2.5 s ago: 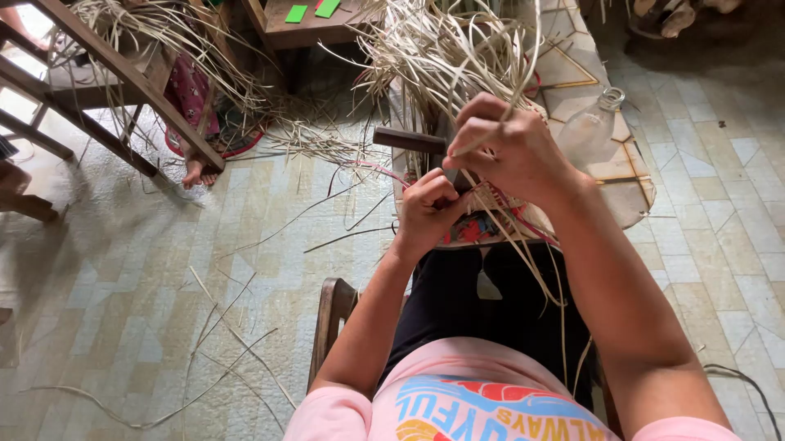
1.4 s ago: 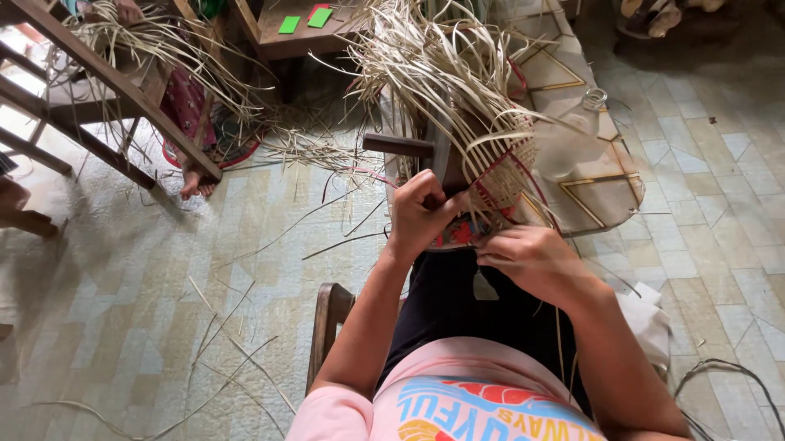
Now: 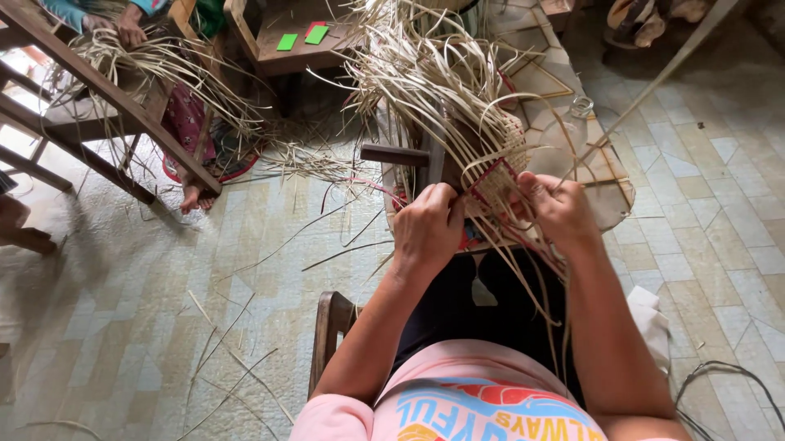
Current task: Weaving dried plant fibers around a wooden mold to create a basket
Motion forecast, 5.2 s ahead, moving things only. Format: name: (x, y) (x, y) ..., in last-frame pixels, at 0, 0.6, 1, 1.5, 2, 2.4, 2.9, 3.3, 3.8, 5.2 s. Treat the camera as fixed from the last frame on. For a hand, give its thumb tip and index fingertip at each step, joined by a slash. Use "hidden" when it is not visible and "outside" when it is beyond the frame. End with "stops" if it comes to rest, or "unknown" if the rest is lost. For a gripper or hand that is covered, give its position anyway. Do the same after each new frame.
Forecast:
left hand: (463, 202)/(452, 204) (464, 200)/(453, 202) (463, 200)/(450, 206) (463, 195)/(454, 201) (461, 199)/(451, 204) (462, 196)/(449, 207) (467, 194)/(448, 207) (470, 193)/(448, 206) (471, 199)/(458, 195) (467, 193)/(431, 174)
right hand: (521, 177)/(516, 209) (494, 175)/(498, 189) (524, 177)/(530, 175) (482, 213)/(481, 212) (459, 175)/(456, 177) (466, 175)/(460, 164) (460, 163)/(464, 164) (486, 221)/(481, 210) (481, 204)/(485, 199) (479, 165)/(485, 146)

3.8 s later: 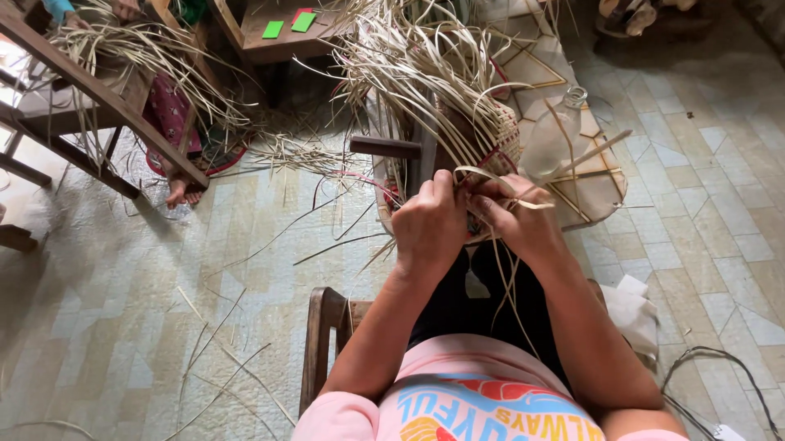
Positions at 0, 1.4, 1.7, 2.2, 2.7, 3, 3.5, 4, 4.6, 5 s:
left hand: (464, 193)/(450, 190) (459, 187)/(422, 168) (454, 192)/(414, 113) (460, 181)/(430, 95) (465, 178)/(429, 96) (463, 177)/(422, 94) (462, 179)/(429, 104) (471, 175)/(469, 108) stops
right hand: (473, 199)/(477, 193) (471, 159)/(477, 140) (467, 169)/(459, 160) (460, 157)/(464, 151) (488, 210)/(493, 197) (487, 201)/(499, 209) (470, 159)/(472, 161) (470, 169)/(478, 158) (474, 204)/(476, 196) (484, 188)/(491, 182)

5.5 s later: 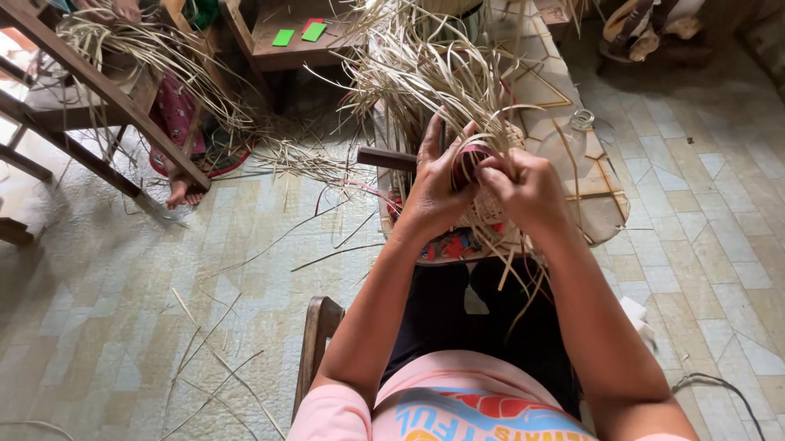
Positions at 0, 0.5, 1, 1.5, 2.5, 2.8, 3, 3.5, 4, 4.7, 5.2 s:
left hand: (476, 189)/(476, 121) (479, 187)/(485, 122) (480, 187)/(481, 118) (484, 185)/(482, 117) (487, 182)/(484, 106) (486, 183)/(476, 102) (492, 181)/(482, 110) (486, 180)/(487, 104) (478, 172)/(483, 98) (485, 173)/(475, 89) (500, 170)/(467, 84)
right hand: (484, 181)/(479, 175) (488, 182)/(495, 175) (502, 174)/(498, 171) (504, 200)/(514, 198) (489, 170)/(486, 160) (492, 155)/(493, 142) (510, 191)/(508, 167) (504, 203)/(501, 202) (519, 155)/(532, 151) (504, 124)/(498, 124) (521, 195)/(522, 185)

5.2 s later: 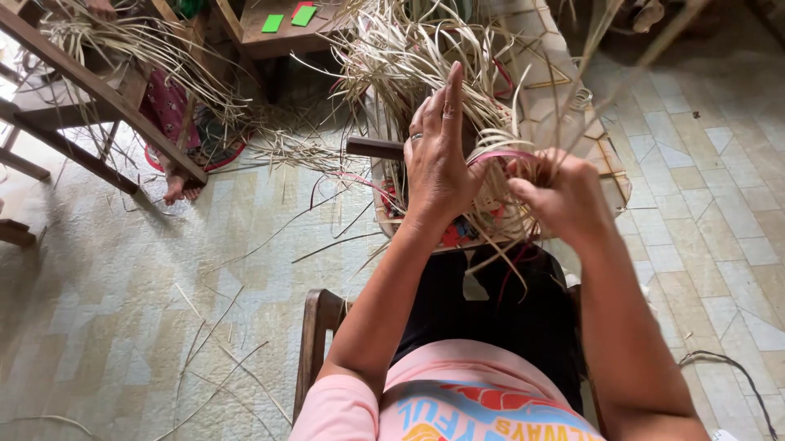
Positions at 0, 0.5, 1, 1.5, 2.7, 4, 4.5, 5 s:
left hand: (493, 161)/(453, 72) (483, 164)/(457, 75) (485, 162)/(459, 78) (493, 161)/(446, 81) (491, 148)/(461, 62) (500, 153)/(459, 57) (508, 149)/(464, 63) (504, 127)/(500, 128)
right hand: (514, 185)/(515, 175) (495, 143)/(491, 148) (489, 147)/(496, 142) (501, 104)/(503, 99) (492, 132)/(501, 140) (501, 125)/(493, 124) (567, 174)/(583, 135) (510, 204)/(527, 162)

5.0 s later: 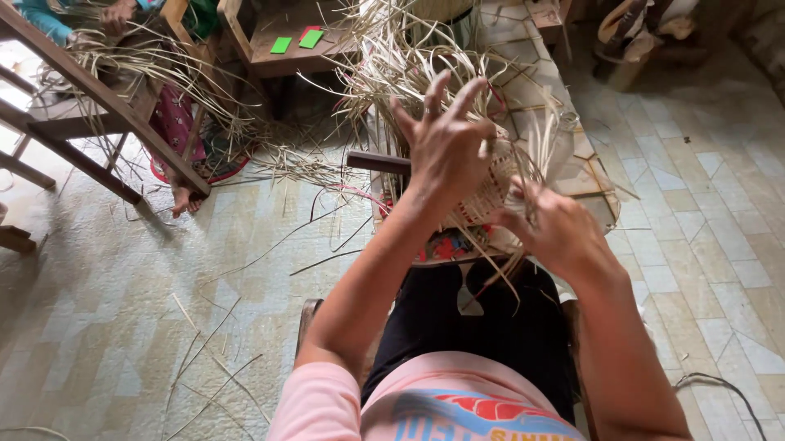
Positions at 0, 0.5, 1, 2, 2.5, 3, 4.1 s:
left hand: (492, 145)/(488, 145) (339, 98)/(316, 99) (443, 228)/(435, 222) (500, 168)/(509, 159) (477, 168)/(481, 169) (494, 165)/(493, 166) (493, 190)/(492, 173)
right hand: (496, 215)/(515, 178) (615, 220)/(710, 198) (463, 178)/(481, 142) (511, 191)/(512, 182) (602, 142)/(609, 132) (509, 177)/(504, 163) (687, 136)/(668, 112)

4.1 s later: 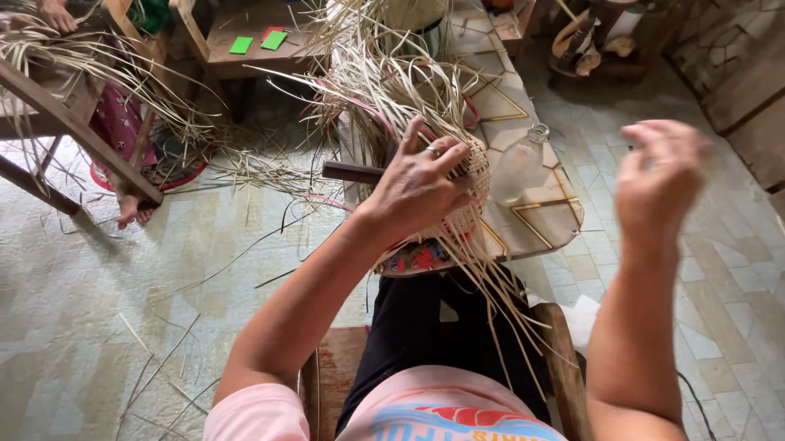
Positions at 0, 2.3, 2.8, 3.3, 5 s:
left hand: (472, 203)/(471, 186) outside unknown
right hand: (646, 153)/(630, 130) (455, 222)/(479, 179) (459, 233)/(479, 180) (465, 226)/(495, 178) unknown

